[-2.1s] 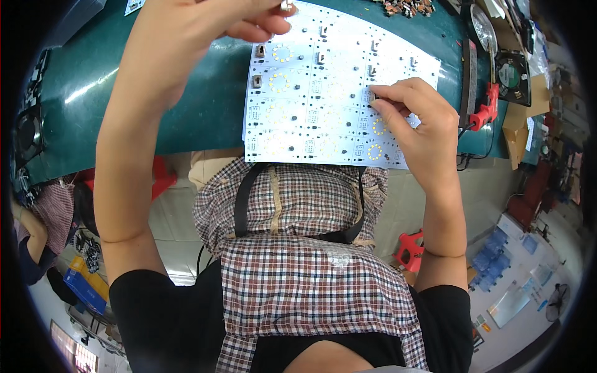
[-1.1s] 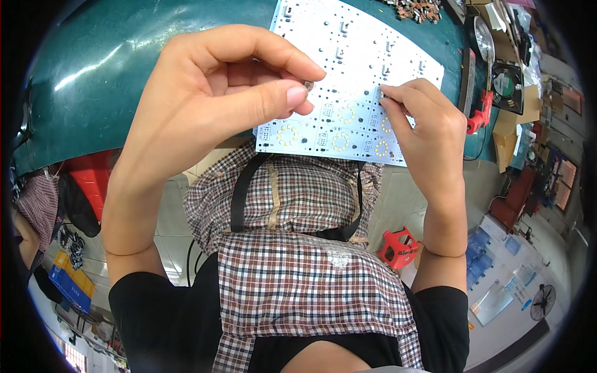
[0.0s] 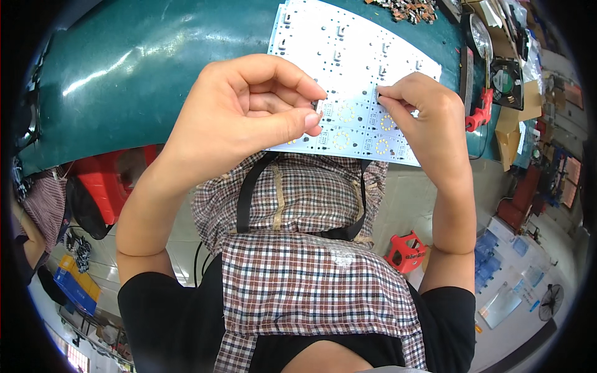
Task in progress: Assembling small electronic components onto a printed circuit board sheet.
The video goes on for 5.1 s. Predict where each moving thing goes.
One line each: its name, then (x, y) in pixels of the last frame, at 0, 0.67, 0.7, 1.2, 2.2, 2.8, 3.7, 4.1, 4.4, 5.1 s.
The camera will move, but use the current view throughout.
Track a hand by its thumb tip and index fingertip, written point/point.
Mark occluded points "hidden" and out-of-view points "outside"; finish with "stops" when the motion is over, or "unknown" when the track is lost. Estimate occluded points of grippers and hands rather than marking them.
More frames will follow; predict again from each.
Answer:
small metal slide switch: (378, 94) (370, 84) stops
small metal slide switch: (317, 105) (311, 99) (312, 98) (303, 84) hidden hidden hidden hidden hidden (326, 75)
small metal slide switch: hidden hidden hidden hidden hidden (446, 68) (433, 104) (416, 110) (419, 110) (419, 118)
left hand: (305, 115)/(315, 96) (304, 109)/(311, 89) (305, 108)/(312, 88) (294, 88)/(296, 73) (300, 83)/(317, 76) (283, 80)/(301, 73) (296, 79)/(307, 75) (297, 72)/(303, 64) (296, 69)/(299, 63) outside
right hand: (389, 99)/(388, 90) (412, 64)/(412, 56) (418, 52)/(418, 45) (391, 20)/(392, 17) (451, 49)/(446, 41) (448, 79)/(442, 61) (429, 110)/(429, 94) (416, 115)/(414, 98) (418, 116)/(417, 102) (416, 127)/(418, 114)

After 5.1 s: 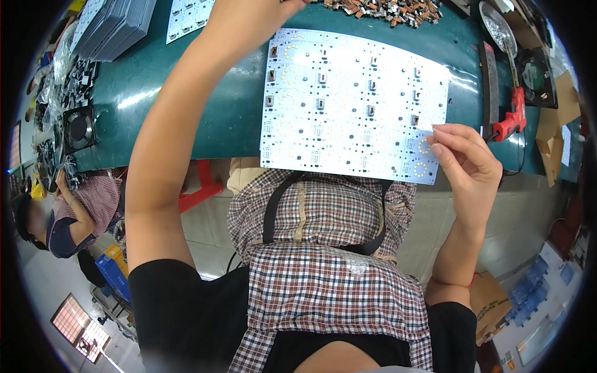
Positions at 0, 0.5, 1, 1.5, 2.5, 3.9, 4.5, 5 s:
small metal slide switch: (432, 138) (423, 150) (413, 143) stops
small metal slide switch: hidden hidden (310, 40) (320, 127) (324, 136) (294, 120) (277, 127) hidden
left hand: (303, 11)/(299, 6) outside (301, 51)/(299, 40) (307, 136)/(312, 121) (311, 141)/(316, 132) (279, 130)/(288, 122) (268, 132)/(269, 124) (265, 131)/(267, 125)
right hand: (435, 147)/(435, 134) (424, 156)/(436, 144) (418, 147)/(424, 144) (428, 147)/(424, 145) (430, 146)/(433, 140) (455, 43)/(450, 36) (419, 32)/(424, 28) (422, 29)/(422, 23)

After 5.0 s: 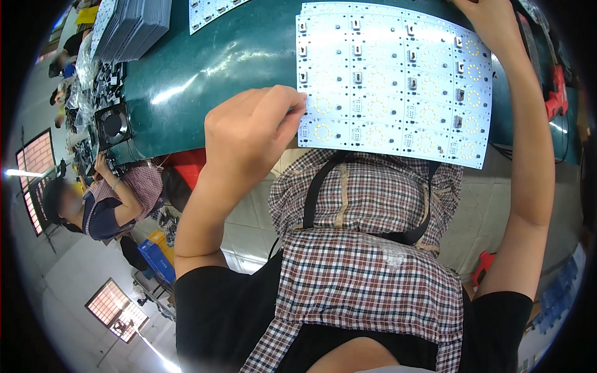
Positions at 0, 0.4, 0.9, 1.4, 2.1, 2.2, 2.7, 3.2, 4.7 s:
small metal slide switch: outside (465, 4) (476, 11) (486, 28) (466, 106) (458, 115) (416, 113) stops
left hand: (295, 112)/(296, 105) (291, 114)/(296, 107) (300, 111)/(300, 109) (300, 110)/(295, 103) outside outside outside (269, 18)/(278, 20) (253, 81)/(264, 70)
right hand: outside outside (484, 22)/(474, 3) (487, 38)/(475, 17) (471, 118)/(469, 90) (465, 128)/(460, 105) (429, 119)/(424, 105) (432, 120)/(424, 98) (443, 117)/(439, 103)

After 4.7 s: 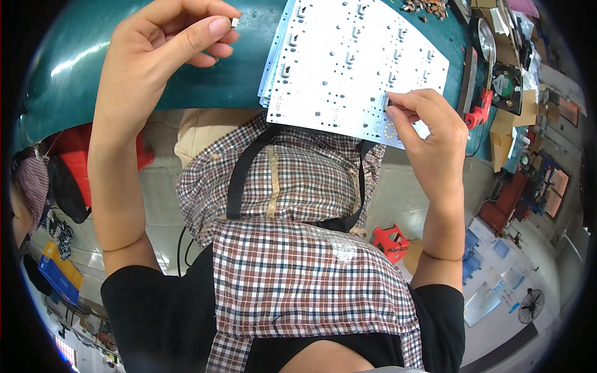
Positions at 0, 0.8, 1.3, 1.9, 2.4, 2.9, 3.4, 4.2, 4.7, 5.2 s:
small metal slide switch: (235, 22) (230, 29) (229, 31) (227, 34) (234, 37) (257, 43) (237, 40) (289, 82) (313, 86) (298, 79)
small metal slide switch: hidden hidden hidden hidden hidden hidden (419, 26) hidden hidden (450, 61)
left hand: (206, 26)/(220, 18) (203, 35)/(214, 27) (200, 39)/(213, 30) (200, 40)/(212, 34) (214, 42)/(224, 31) (247, 52)/(251, 30) (233, 39)/(232, 33) (285, 84)/(305, 66) (306, 86)/(324, 80) (289, 81)/(307, 70)
right hand: (393, 111)/(395, 98) (395, 111)/(397, 97) (396, 110)/(396, 96) (393, 110)/(398, 98) (395, 109)/(398, 101) (432, 77)/(433, 70) (422, 31)/(425, 24) (439, 35)/(443, 34) (449, 57)/(455, 57) (449, 65)/(455, 65)

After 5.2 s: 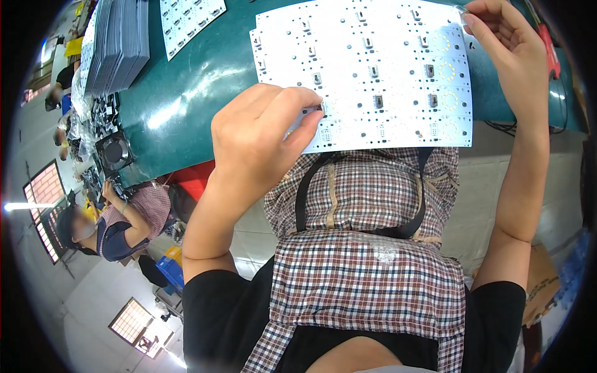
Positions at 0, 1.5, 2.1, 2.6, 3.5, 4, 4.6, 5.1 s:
small metal slide switch: (320, 107) hidden hidden (336, 102) stops
small metal slide switch: (464, 12) (476, 54) (475, 115) (473, 124) (451, 125) stops
small metal slide switch: hidden hidden hidden hidden hidden (276, 78) (327, 124) (329, 121)
left hand: (310, 113)/(311, 103) (322, 107)/(323, 101) (320, 106)/(317, 99) (279, 37)/(273, 25) outside (280, 87)/(269, 66) (320, 132)/(329, 116) (319, 126)/(330, 114)
right hand: (466, 18)/(471, 14) (482, 61)/(480, 43) (478, 123)/(474, 102) (476, 133)/(476, 113) (461, 133)/(457, 116) (459, 127)/(457, 114) (463, 132)/(460, 121) (463, 127)/(461, 117)

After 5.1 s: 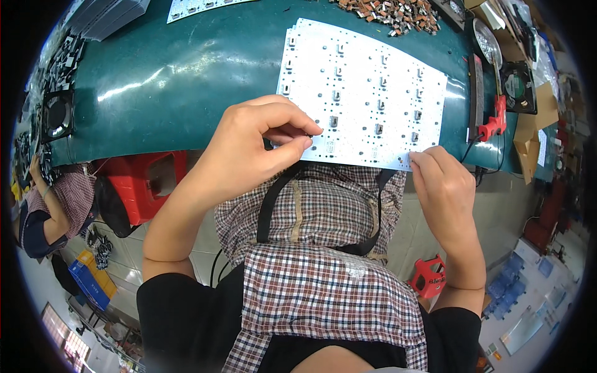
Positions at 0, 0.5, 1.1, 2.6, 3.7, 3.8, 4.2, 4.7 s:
small metal slide switch: (311, 138) (304, 133) hidden hidden (271, 140) (273, 141) stops
small metal slide switch: hidden hidden (398, 32) (435, 53) (390, 144) (390, 144) (399, 136) (411, 134)
left hand: (299, 141)/(313, 132) (298, 136)/(307, 126) (275, 139)/(279, 136) (261, 149)/(267, 146) (263, 144)/(263, 130) (265, 145)/(267, 132) (258, 145)/(265, 137) (256, 87)/(256, 74)
right hand: (417, 164)/(418, 156) (417, 161)/(418, 156) (411, 42)/(410, 35) (441, 62)/(441, 50) (393, 151)/(390, 137) (394, 150)/(391, 136) (403, 141)/(394, 124) (412, 142)/(410, 123)

